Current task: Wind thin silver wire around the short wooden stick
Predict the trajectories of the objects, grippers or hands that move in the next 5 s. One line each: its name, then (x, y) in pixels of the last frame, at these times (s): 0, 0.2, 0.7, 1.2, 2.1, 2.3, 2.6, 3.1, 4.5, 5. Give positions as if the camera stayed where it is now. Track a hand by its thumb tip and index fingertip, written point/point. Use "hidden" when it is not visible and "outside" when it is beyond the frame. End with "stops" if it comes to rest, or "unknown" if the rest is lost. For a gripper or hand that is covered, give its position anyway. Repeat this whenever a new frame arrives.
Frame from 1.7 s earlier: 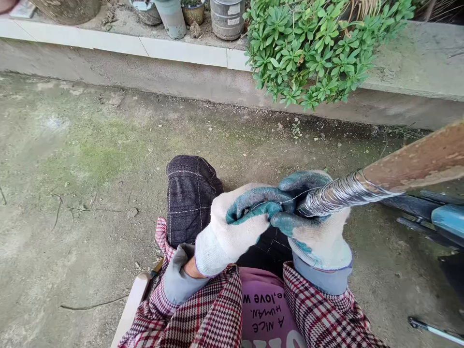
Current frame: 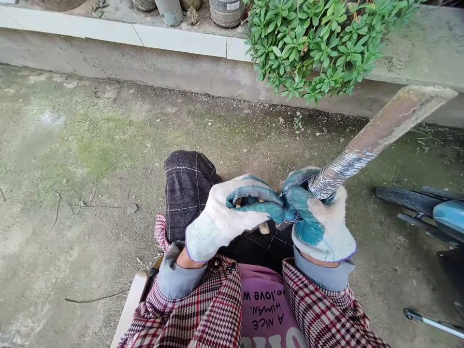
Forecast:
longer wooden stick wrapped with silver wire: (339, 171) (340, 173) (338, 178) (341, 183) (339, 181) (339, 185) (330, 200) (333, 186) hidden (319, 180)
thin silver wire: (284, 205) (281, 198) (280, 203) hidden hidden hidden hidden (282, 201) hidden (276, 195)
left hand: (291, 213)/(275, 209) (290, 204)/(276, 197) (287, 211)/(273, 204) (277, 208)/(277, 201) (291, 217)/(277, 209) (282, 213)/(274, 207) (265, 208)/(271, 205) (279, 211)/(272, 202) (266, 207)/(268, 206) (273, 207)/(269, 196)
right hand: (284, 190)/(291, 185) (283, 192)/(287, 188) (279, 199)/(285, 194) (276, 196)/(285, 195) (276, 197)/(283, 195) (272, 200)/(280, 197) (267, 204)/(274, 200) (271, 209)/(277, 194) unknown

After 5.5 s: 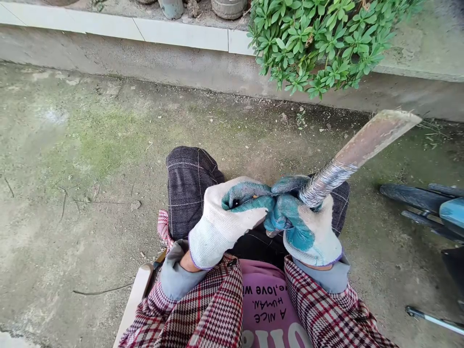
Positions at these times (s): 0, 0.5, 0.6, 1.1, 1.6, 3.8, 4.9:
longer wooden stick wrapped with silver wire: (325, 182) (307, 189) (298, 184) (289, 163) (271, 189) (367, 224) (271, 151)
thin silver wire: (276, 195) (269, 189) (267, 186) (272, 178) hidden (323, 147) hidden
left hand: (277, 204)/(269, 198) (260, 199)/(258, 196) (256, 195)/(257, 191) (265, 189)/(268, 187) (259, 178)/(256, 182) (221, 151)/(240, 150) (272, 155)/(265, 157)
right hand: (274, 197)/(273, 193) (263, 201)/(264, 188) (264, 201)/(266, 182) (278, 174)/(279, 165) (284, 191)/(283, 190) (440, 186)/(422, 170) (266, 166)/(263, 157)

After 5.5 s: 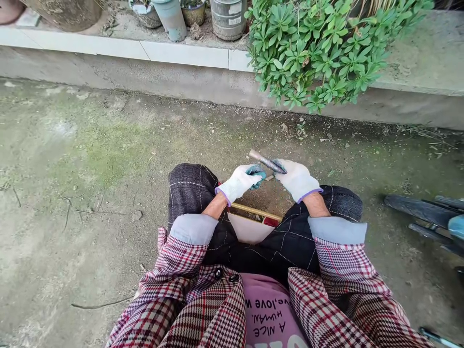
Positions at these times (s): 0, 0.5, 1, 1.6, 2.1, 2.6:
longer wooden stick wrapped with silver wire: (271, 164) (271, 193) (276, 183) (269, 175) stops
left hand: (263, 176)/(262, 178) (257, 186)/(260, 186) (268, 178)/(254, 180) (258, 170)/(256, 167) (257, 169)/(256, 166) (255, 171)/(252, 169)
right hand: (276, 175)/(271, 167) (279, 200)/(274, 194) (277, 198)/(273, 189) (266, 185)/(263, 174) (266, 186)/(263, 176) (263, 188)/(262, 178)

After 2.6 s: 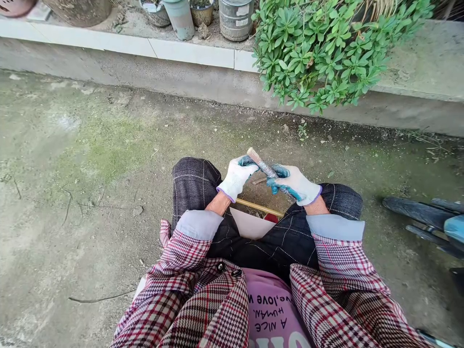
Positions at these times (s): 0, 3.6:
longer wooden stick wrapped with silver wire: (270, 173) (266, 194)
left hand: (258, 167)/(256, 165) (252, 174)/(254, 175)
right hand: (266, 183)/(265, 174) (276, 202)/(275, 198)

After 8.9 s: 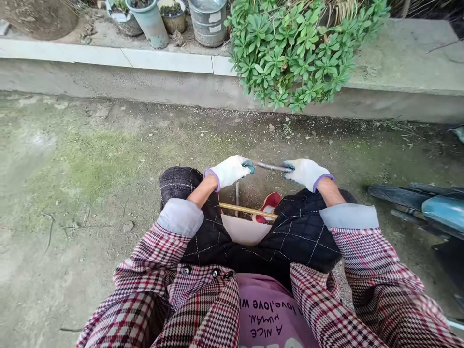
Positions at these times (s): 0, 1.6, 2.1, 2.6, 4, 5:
longer wooden stick wrapped with silver wire: (270, 166) (262, 167) (265, 173) hidden (254, 191) (263, 176)
thin silver wire: hidden (256, 167) (254, 170) (252, 173) (250, 179) (255, 174)
right hand: (285, 175)/(282, 171) (271, 183)/(271, 178) (278, 181)/(275, 178) unknown

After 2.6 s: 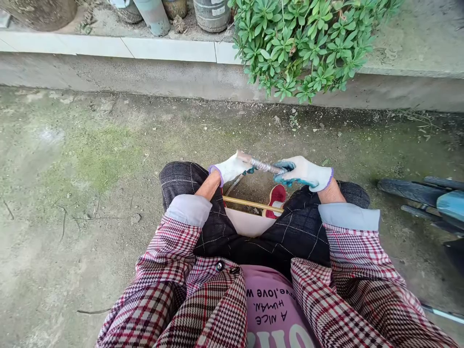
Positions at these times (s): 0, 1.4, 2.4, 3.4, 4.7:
longer wooden stick wrapped with silver wire: hidden (259, 185) (268, 170) (265, 179) hidden
left hand: (251, 169)/(254, 171) (249, 162)/(253, 162) (255, 168)/(256, 168) (246, 159)/(250, 159) (254, 168)/(255, 169)

